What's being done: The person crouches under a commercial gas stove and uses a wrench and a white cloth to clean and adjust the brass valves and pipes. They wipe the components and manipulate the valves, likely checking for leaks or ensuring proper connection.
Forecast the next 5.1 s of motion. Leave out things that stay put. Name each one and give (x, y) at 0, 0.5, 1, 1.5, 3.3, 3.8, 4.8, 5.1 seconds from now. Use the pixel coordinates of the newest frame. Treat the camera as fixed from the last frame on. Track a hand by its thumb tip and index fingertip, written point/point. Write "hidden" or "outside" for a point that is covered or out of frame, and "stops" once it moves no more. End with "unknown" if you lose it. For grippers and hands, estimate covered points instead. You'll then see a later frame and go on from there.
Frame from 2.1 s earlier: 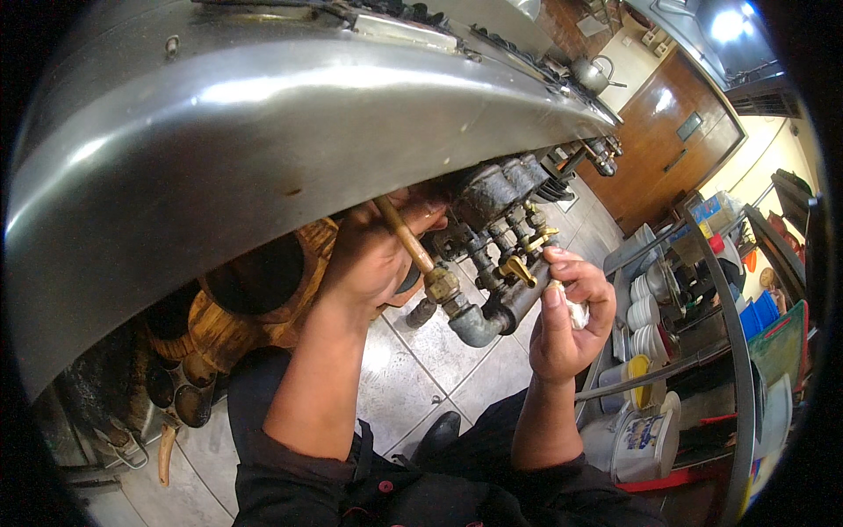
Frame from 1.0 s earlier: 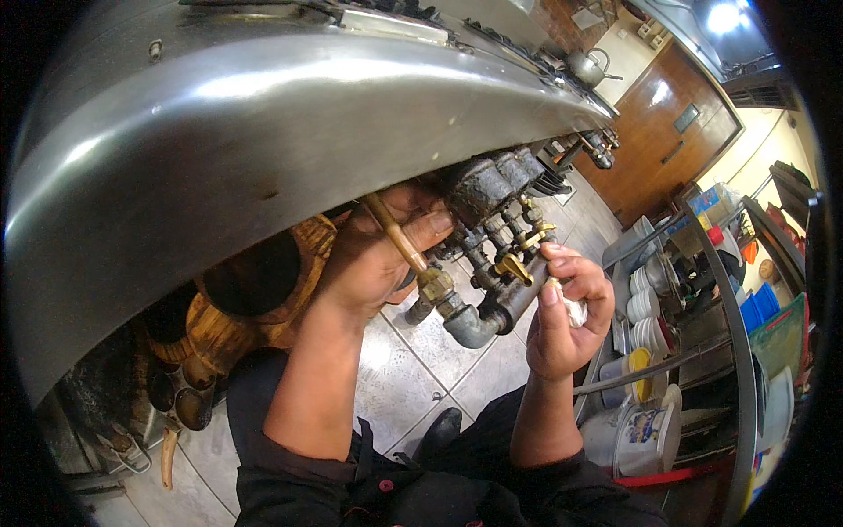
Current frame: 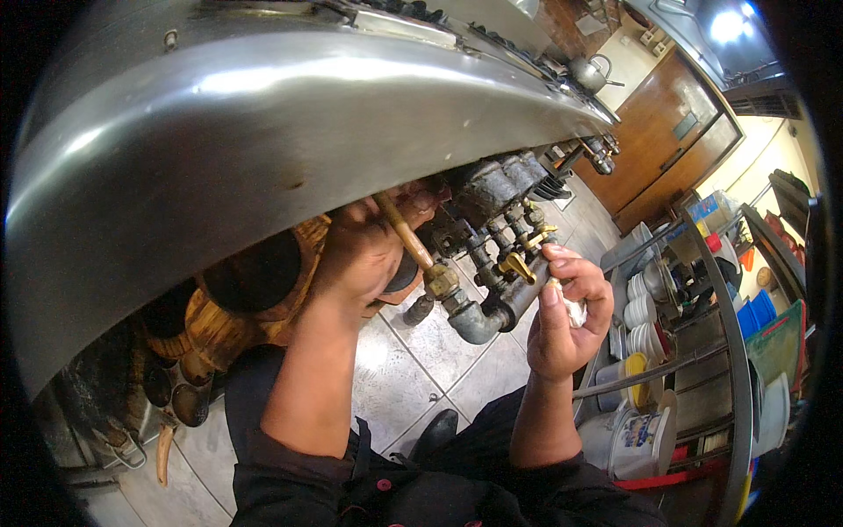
crumpled white cloth: (574, 311) (576, 311) (576, 312) (537, 297) (518, 303) (523, 304) (525, 307) (506, 321)
thin metal wire: hidden hidden hidden hidden (490, 280) (499, 291) (490, 301) (484, 295)
left hand: (414, 206)/(424, 179) (417, 217)/(420, 186) (341, 182)/(369, 164) (445, 251)/(451, 242) (476, 276)/(476, 276) (488, 296)/(487, 288) (482, 304)/(479, 306) (482, 280)/(478, 283)
right hand: (548, 289)/(568, 295) (549, 289)/(569, 295) (553, 292)/(573, 296) (548, 295)/(540, 286) (516, 297)/(509, 283) (512, 297)/(510, 295) (515, 301)/(504, 301) (494, 322)/(486, 317)

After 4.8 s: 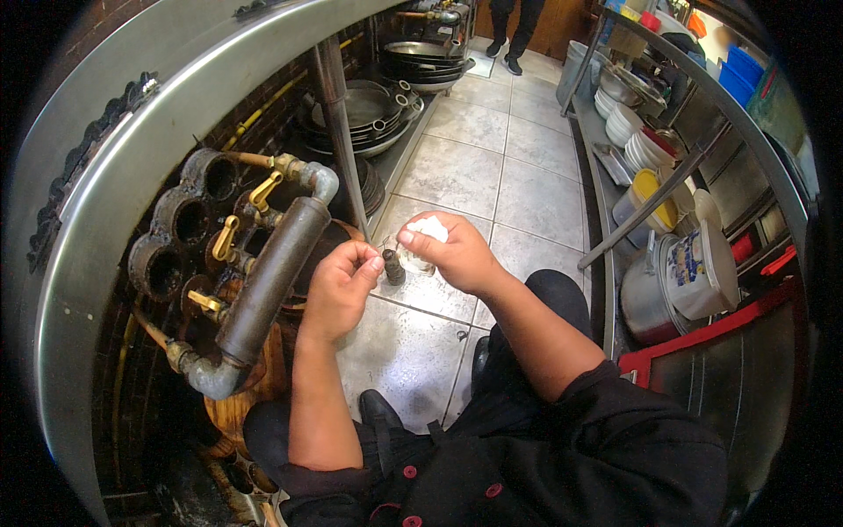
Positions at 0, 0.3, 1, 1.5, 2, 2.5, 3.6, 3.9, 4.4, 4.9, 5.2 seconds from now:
crumpled white cloth: (425, 233) (414, 262) (408, 269) (409, 268) (414, 261) (420, 261) (422, 259) (424, 250) (427, 237) (356, 280) (350, 281)
thin metal wire: (387, 252) (370, 254) (368, 262) (377, 259) (380, 250) (373, 257) (376, 249) (365, 249) hidden hidden hidden
left hand: (379, 261)/(380, 264) (355, 243)/(357, 247) (344, 237)/(349, 243) (365, 257)/(365, 248) (367, 250)/(369, 256) (357, 249)/(362, 253) (358, 249)/(364, 256) (343, 245)/(349, 255) (242, 267)/(240, 249) (215, 252)/(196, 219) (210, 247)/(210, 234)
right hand: (405, 238)/(402, 242) (397, 275)/(391, 272) (391, 284)/(389, 281) (405, 278)/(403, 259) (405, 271)/(406, 257) (401, 274)/(399, 262) (398, 269)/(398, 262) (400, 251)/(402, 247) (381, 232)/(386, 222) (314, 265)/(311, 251) (322, 263)/(316, 250)

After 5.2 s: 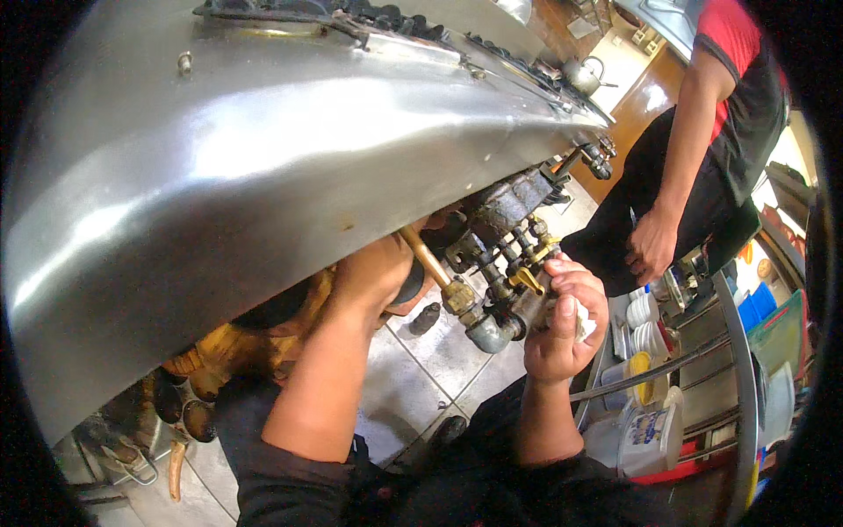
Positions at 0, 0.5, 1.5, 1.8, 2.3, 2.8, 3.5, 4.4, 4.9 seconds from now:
left hand: (419, 210)/(416, 198) (394, 195)/(422, 185) (415, 206)/(422, 187) (413, 205)/(425, 188) (418, 205)/(427, 195) (409, 203)/(419, 190) (417, 212)/(423, 193) (441, 234)/(435, 192) (445, 237)/(444, 191)

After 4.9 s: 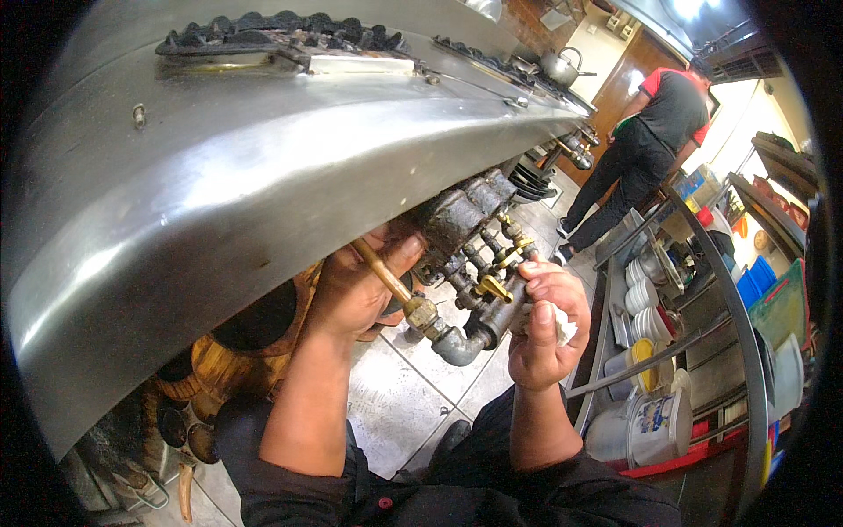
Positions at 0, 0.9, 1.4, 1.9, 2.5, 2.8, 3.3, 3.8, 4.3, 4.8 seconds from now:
crumpled white cloth: (560, 324) (559, 324) (560, 322) (568, 319) (577, 315) (515, 309) (488, 304) (485, 311) (505, 310) (557, 289)
left hand: (411, 248)/(407, 201) (415, 251)/(411, 204) (406, 244)/(408, 210) (385, 239)/(381, 218) (318, 218)/(328, 204) (416, 280)/(426, 272) (474, 303)/(476, 303) (467, 306)/(471, 308) (435, 281)/(436, 280) (364, 241)/(350, 211)

